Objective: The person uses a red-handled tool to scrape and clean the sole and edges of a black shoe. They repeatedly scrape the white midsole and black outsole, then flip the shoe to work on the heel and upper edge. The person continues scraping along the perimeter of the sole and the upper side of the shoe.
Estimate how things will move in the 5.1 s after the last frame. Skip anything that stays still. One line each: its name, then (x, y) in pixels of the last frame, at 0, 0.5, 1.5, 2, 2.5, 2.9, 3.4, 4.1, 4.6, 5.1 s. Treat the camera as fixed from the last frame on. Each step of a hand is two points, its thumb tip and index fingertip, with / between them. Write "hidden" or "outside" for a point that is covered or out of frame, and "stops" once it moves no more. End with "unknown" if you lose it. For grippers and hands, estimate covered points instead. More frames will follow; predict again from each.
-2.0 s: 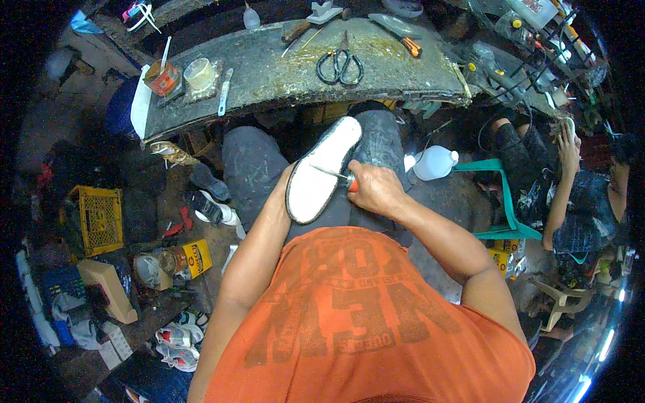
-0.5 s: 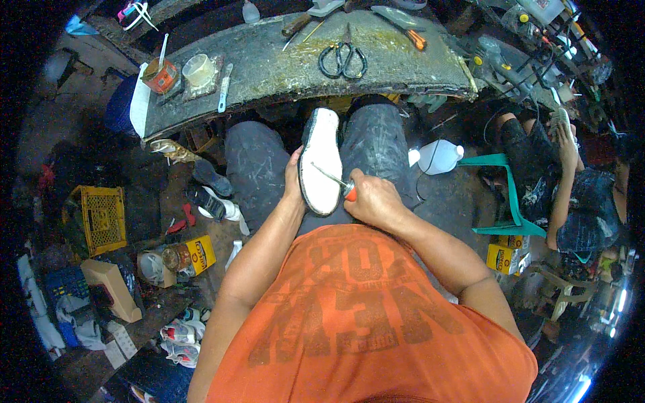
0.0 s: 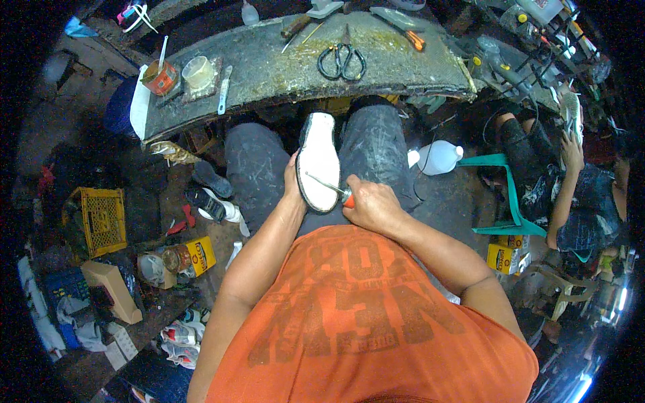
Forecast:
black shoe with white sole: (319, 163) (314, 186) (325, 159) (332, 174) (331, 175) (334, 175) (334, 175) (329, 173) (325, 173) (322, 174)
red-orange cylindrical tool with metal tip: (349, 199) (403, 152) (398, 176) (374, 174) (368, 187) (361, 197) (355, 204) (352, 217) (355, 198) (352, 213)
left hand: (305, 151)/(315, 145) (296, 178)/(308, 174) (300, 121)/(337, 126) (320, 136)/(347, 145) (319, 141)/(341, 148) (321, 137)/(344, 144) (319, 136)/(344, 142) (309, 137)/(328, 151) (313, 140)/(331, 144) (313, 142)/(331, 146)
right hand: (348, 207)/(354, 188) (384, 143)/(387, 130) (378, 185)/(387, 166) (371, 183)/(375, 166) (367, 197)/(370, 175) (361, 205)/(362, 186) (355, 209)/(357, 192) (351, 224)/(354, 205) (352, 207)/(356, 190) (347, 222)/(351, 201)

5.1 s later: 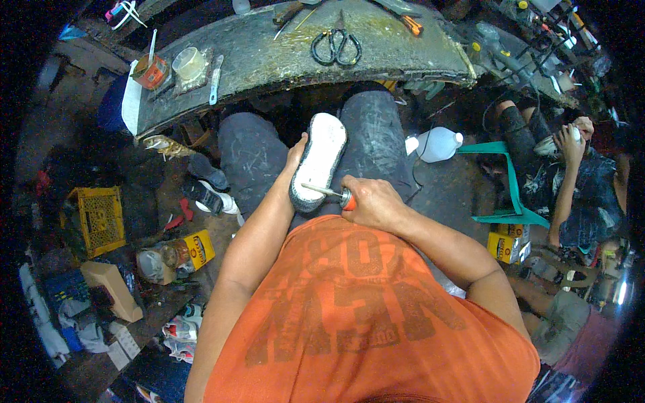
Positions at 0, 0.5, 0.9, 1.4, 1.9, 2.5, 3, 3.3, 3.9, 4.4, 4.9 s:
red-orange cylindrical tool with metal tip: (350, 201) (347, 202) (347, 206) (353, 183) (355, 180) (363, 175) (363, 177) (366, 180) (388, 164) (368, 158) (395, 163)
left hand: (309, 130)/(327, 133) (308, 125)/(327, 134) (310, 126)/(330, 134) (310, 127)/(332, 129) (311, 124)/(334, 132) (322, 124)/(342, 140) (316, 126)/(339, 139) (307, 127)/(335, 135) (308, 124)/(332, 132) (314, 123)/(333, 138) (306, 122)/(328, 133)
right hand: (345, 211)/(349, 189) (343, 211)/(347, 191) (342, 217)/(344, 193) (349, 193)/(356, 176) (351, 189)/(357, 172) (361, 186)/(364, 165) (363, 185)/(365, 164) (365, 187)/(367, 167) (387, 179)/(385, 158) (367, 170)/(370, 148) (375, 155)/(379, 145)

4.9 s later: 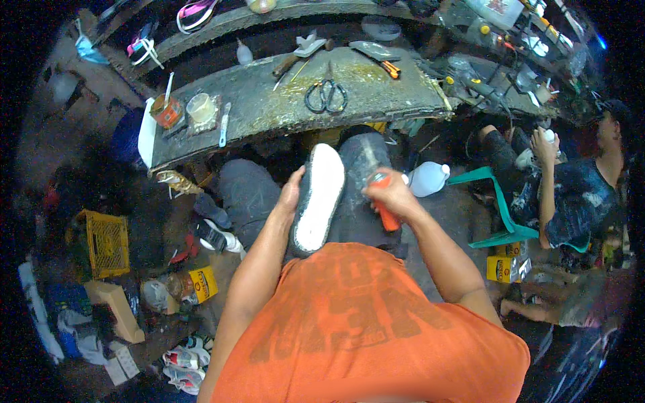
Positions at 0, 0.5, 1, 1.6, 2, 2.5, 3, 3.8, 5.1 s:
black shoe with white sole: (316, 198) (291, 165) (262, 97) (265, 102) (266, 101) (267, 104) (272, 106) (289, 87) hidden
red-orange cylindrical tool with metal tip: (383, 196) (424, 173) (426, 136) (421, 135) (421, 136) (416, 138) (413, 139) (408, 165) (420, 179)
left hand: (303, 164)/(323, 173) (283, 178)/(274, 149) (272, 104)/(252, 87) (265, 111)/(250, 96) (265, 114)/(250, 97) (266, 116)/(249, 97) (269, 160)/(251, 130) (252, 166)/(247, 151) unknown
right hand: (364, 190)/(368, 182) (419, 148)/(421, 152) (434, 111)/(432, 123) (430, 110)/(427, 121) (428, 111)/(427, 121) (424, 114)/(424, 121) (420, 117)/(424, 121) (417, 145)/(419, 148) (425, 163)/(422, 155)

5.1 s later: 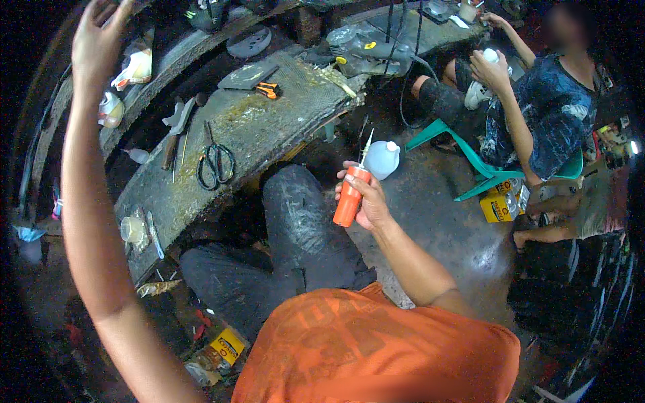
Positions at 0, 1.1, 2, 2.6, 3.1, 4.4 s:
red-orange cylindrical tool with metal tip: (352, 193) (309, 188) (345, 128) (344, 126) (340, 128) (337, 168)
right hand: (349, 176)/(345, 164) (298, 162)/(300, 163) (350, 99)/(348, 111) (345, 98)/(344, 109) (341, 102)/(342, 111) (337, 137)/(339, 143)

